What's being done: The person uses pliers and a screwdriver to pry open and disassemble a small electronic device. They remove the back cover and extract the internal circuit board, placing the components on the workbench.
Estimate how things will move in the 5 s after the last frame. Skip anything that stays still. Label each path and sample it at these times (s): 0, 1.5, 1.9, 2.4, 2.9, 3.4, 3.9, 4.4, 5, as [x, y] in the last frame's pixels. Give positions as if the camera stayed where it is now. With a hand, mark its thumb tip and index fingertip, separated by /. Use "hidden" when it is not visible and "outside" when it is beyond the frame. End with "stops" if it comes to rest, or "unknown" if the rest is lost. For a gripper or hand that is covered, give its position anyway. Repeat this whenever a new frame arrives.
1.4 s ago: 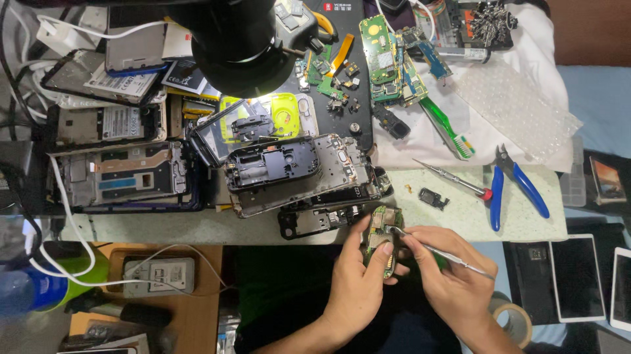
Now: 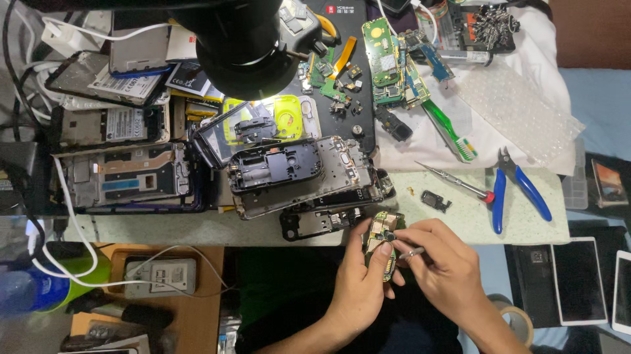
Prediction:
green phone circuit board: [382, 243] [384, 241] [384, 239] [380, 240] [383, 248] [383, 254] [388, 253] stops
small phone frame with screen and white keypad plate: [380, 246] [383, 244] [383, 242] [379, 243] [382, 250] [382, 256] [387, 255] stops
thin metal pry tool: [409, 253] [383, 92] [371, 80] [457, 139] [436, 227] [436, 230] [430, 229] [427, 225] [441, 233]
left hand: [386, 245]/[381, 222] [385, 244]/[381, 219] [385, 243]/[379, 219] [381, 244]/[378, 221] [379, 250]/[377, 221] [357, 245]/[378, 221] [369, 247]/[384, 219] [379, 250]/[385, 218] [367, 241]/[399, 237]
right hand: [402, 246]/[400, 230] [372, 104]/[374, 93] [366, 93]/[369, 85] [434, 164]/[412, 168] [424, 240]/[412, 241] [418, 243]/[412, 243] [411, 245]/[408, 232] [410, 242]/[407, 229] [418, 244]/[416, 229]

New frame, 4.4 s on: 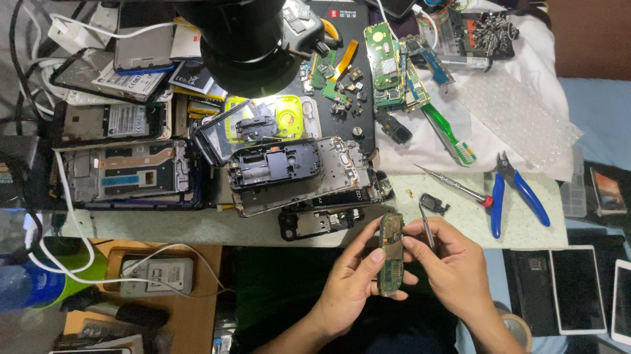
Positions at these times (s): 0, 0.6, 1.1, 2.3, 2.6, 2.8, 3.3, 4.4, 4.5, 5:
green phone circuit board: [391, 254] [390, 249] [392, 249] [424, 242] [434, 231] [434, 231] [432, 221] [431, 225] [431, 223] [422, 218]
small phone frame with screen and white keypad plate: [389, 256] [390, 254] [388, 251] [393, 264] [388, 266] [379, 266] [374, 260] [377, 254] [377, 252] [397, 261]
thin metal pry tool: [427, 226] [440, 234] hidden [478, 275] [496, 246] [498, 239] [492, 234] [495, 234] [495, 233] [466, 242]
left hand: [379, 250]/[385, 219] [367, 241]/[399, 237] [369, 250]/[383, 233] [386, 257]/[379, 218] [376, 261]/[378, 219] [378, 261]/[377, 222] [367, 248]/[382, 219] [353, 233]/[389, 217] [353, 233]/[390, 218] [402, 277]/[390, 223]
right hand: [410, 242]/[407, 230] [417, 244]/[416, 230] [390, 299]/[401, 263] [455, 260]/[454, 247] [470, 245]/[469, 239] [474, 243]/[464, 240] [467, 239]/[455, 236] [471, 239]/[462, 236] [469, 238]/[461, 236] [448, 242]/[445, 254]

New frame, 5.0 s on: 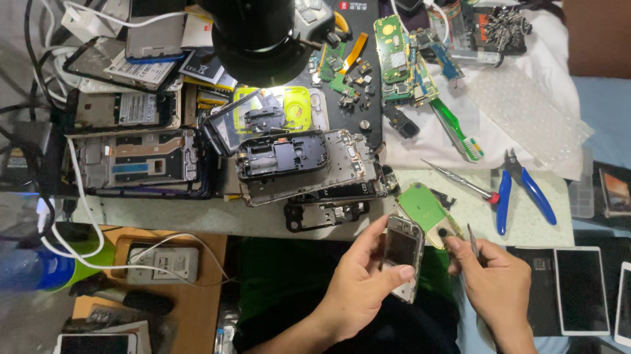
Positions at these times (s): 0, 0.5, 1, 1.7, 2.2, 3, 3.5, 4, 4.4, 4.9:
green phone circuit board: [429, 215] [428, 210] [428, 210] [428, 210] [428, 210] [440, 217] [442, 213] [443, 213] [448, 218] [395, 253]
small phone frame with screen and white keypad plate: [402, 258] [409, 247] [408, 241] [262, 163] [269, 125] stops
thin metal pry tool: [472, 241] [450, 263] [451, 251] [454, 240] [460, 241] [479, 239] [479, 235] [476, 238] [493, 247] [478, 222]
left hand: [407, 273]/[397, 220] [402, 266]/[391, 218] [389, 267]/[394, 239] [228, 190]/[227, 155] [257, 134]/[248, 102] [275, 229]/[261, 205] unknown
right hand: [454, 240]/[450, 253] [423, 273]/[424, 257] [423, 264]/[424, 247] [429, 246]/[425, 232] [435, 246]/[431, 232] [447, 244]/[470, 220] [441, 252]/[472, 220] [443, 248]/[472, 220] [452, 255]/[474, 226] [457, 239]/[452, 225]

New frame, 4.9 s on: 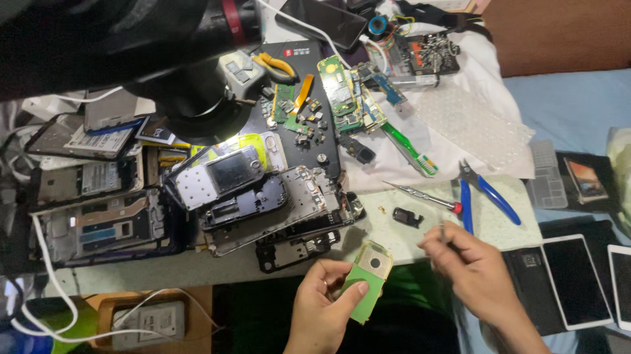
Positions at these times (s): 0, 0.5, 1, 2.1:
thin metal pry tool: [443, 236] [440, 278] [443, 290] [391, 278]
left hand: [363, 283]/[356, 266] [360, 278]/[355, 256] [361, 280]/[354, 258] [359, 278]/[349, 249]
right hand: [426, 256]/[420, 242] [420, 278]/[415, 269] [420, 291]/[419, 282] [405, 306]/[401, 283]

